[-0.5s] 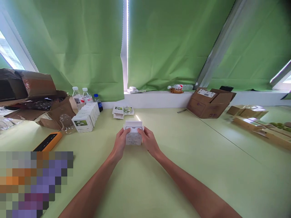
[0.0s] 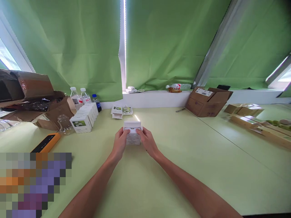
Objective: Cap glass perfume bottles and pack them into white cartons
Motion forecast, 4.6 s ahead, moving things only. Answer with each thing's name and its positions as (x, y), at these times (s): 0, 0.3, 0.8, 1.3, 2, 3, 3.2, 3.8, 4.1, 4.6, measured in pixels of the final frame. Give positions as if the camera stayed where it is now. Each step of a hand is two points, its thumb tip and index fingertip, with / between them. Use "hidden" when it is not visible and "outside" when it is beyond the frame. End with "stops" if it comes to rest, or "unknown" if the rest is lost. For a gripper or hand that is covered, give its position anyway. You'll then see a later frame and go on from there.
left hand: (130, 130)/(133, 129) (130, 130)/(132, 130) (129, 129)/(131, 131) (130, 128)/(132, 130) (129, 129)/(132, 131) (127, 131)/(130, 131) (128, 130)/(131, 132) (127, 128)/(133, 127) (121, 126)/(133, 125) (122, 127)/(131, 124)
right hand: (139, 130)/(138, 135) (138, 130)/(137, 134) (138, 129)/(134, 132) (138, 129)/(132, 128) (138, 129)/(133, 133) (138, 130)/(133, 132) (138, 130)/(134, 133) (138, 129)/(133, 127) (144, 127)/(132, 125) (144, 125)/(129, 129)

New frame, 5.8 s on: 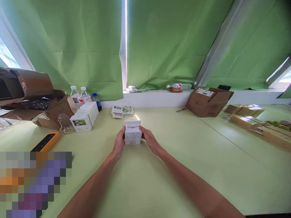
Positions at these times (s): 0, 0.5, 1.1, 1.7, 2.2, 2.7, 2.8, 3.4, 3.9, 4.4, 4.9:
left hand: (125, 127)/(133, 126) (126, 127)/(133, 127) (127, 127)/(132, 130) (128, 127)/(130, 134) (130, 128)/(132, 134) (130, 128)/(131, 133) (130, 129)/(131, 133) (132, 129)/(131, 124) (135, 133)/(127, 121) (133, 134)/(131, 126) (133, 134)/(135, 126)
right hand: (141, 126)/(132, 129) (142, 125)/(132, 129) (141, 126)/(132, 129) (140, 127)/(136, 131) (140, 127)/(138, 135) (139, 127)/(136, 135) (139, 127)/(136, 135) (141, 127)/(135, 128) (138, 131)/(139, 120) (137, 133)/(136, 125) (136, 133)/(134, 124)

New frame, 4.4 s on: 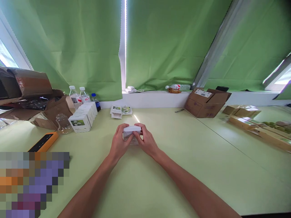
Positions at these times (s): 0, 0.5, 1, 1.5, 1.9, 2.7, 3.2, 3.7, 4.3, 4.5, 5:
left hand: (132, 134)/(130, 127) (132, 135)/(133, 126) (132, 134)/(133, 127) (131, 135)/(133, 126) (130, 131)/(130, 126) (130, 131)/(130, 128) (130, 131)/(130, 128) (128, 129)/(131, 128) (126, 127)/(130, 129) (126, 128)/(130, 132) (127, 128)/(129, 134)
right hand: (136, 133)/(135, 126) (135, 134)/(132, 125) (135, 133)/(132, 124) (135, 134)/(133, 124) (136, 133)/(135, 124) (136, 131)/(135, 126) (136, 130)/(135, 127) (142, 126)/(135, 127) stops

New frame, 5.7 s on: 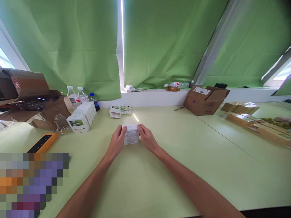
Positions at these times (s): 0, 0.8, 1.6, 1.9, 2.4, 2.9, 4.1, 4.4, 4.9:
white carton with amber picture: (131, 134) (133, 135) (134, 137) (134, 136) (128, 132) (126, 131) (102, 121) (101, 118) (102, 110)
left hand: (126, 127)/(126, 135) (134, 134)/(133, 125) (138, 139)/(136, 127) (138, 139)/(136, 126) (134, 135)/(128, 123) (131, 133)/(127, 123) (108, 126)/(103, 115) (107, 124)/(101, 112) (106, 115)/(101, 105)
right hand: (139, 127)/(136, 133) (140, 126)/(137, 135) (137, 128)/(134, 138) (138, 129)/(136, 137) (137, 136)/(133, 137) (135, 136)/(130, 131) (133, 139)/(129, 139) (132, 139)/(129, 141) (128, 141)/(124, 141)

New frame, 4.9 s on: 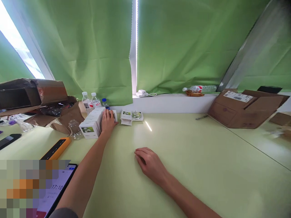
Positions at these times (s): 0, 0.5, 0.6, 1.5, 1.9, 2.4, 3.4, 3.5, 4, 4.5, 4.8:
white carton with green picture: (126, 116) (126, 116) (126, 116) (126, 116) (127, 117) (128, 125) (131, 144) (131, 145) (132, 147) (134, 149) (136, 151)
round glass perfume bottle: (137, 115) (137, 115) (137, 115) (137, 115) (138, 117) (141, 126) (148, 147) (148, 147) (149, 145) (150, 143) (154, 140)
white cardboard insert: (129, 122) (129, 122) (129, 122) (130, 123) (130, 125) (132, 135) (137, 160) (137, 161) (141, 163) (146, 162) (149, 164)
left hand: (117, 122)/(112, 111) (118, 119)/(112, 109) (118, 119)/(113, 109) (144, 127)/(141, 126) (146, 131)/(142, 128) (147, 146)/(147, 143) (163, 179)/(155, 174) (163, 180)/(155, 175) (168, 187)/(158, 182) (172, 191)/(161, 186) (178, 198)/(164, 190)
right hand: (139, 157)/(134, 156) (138, 157)/(134, 157) (138, 157)/(134, 157) (138, 156)/(135, 158) (139, 155)/(136, 156) (151, 144)/(147, 142) (148, 151)/(149, 143) (148, 150)/(149, 143) (150, 148)/(151, 141) (150, 145)/(151, 140) (153, 141)/(155, 137)

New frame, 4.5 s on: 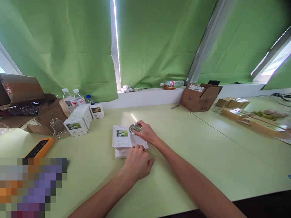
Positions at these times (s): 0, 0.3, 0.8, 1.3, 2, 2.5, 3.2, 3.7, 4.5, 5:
white carton with green picture: (122, 136) (124, 138) (127, 137) (127, 136) (127, 138) (127, 131) (128, 131) (128, 132) (129, 130) (127, 130)
round glass perfume bottle: (135, 129) (139, 126) (145, 123) stops
white cardboard insert: (133, 145) (135, 145) (138, 143) (139, 140) (140, 143) stops
left hand: (153, 160)/(145, 159) (157, 163)/(148, 161) (158, 163)/(150, 160) (158, 161)/(152, 150) (128, 137)/(121, 134) (124, 126)/(127, 125) (126, 130)/(125, 125) (126, 129)/(127, 128) (121, 125)/(129, 125) (118, 123)/(128, 124)
right hand: (135, 131)/(136, 126) (138, 128)/(140, 124) (144, 124)/(146, 120) (145, 121)/(148, 116) (133, 134)/(141, 142) unknown

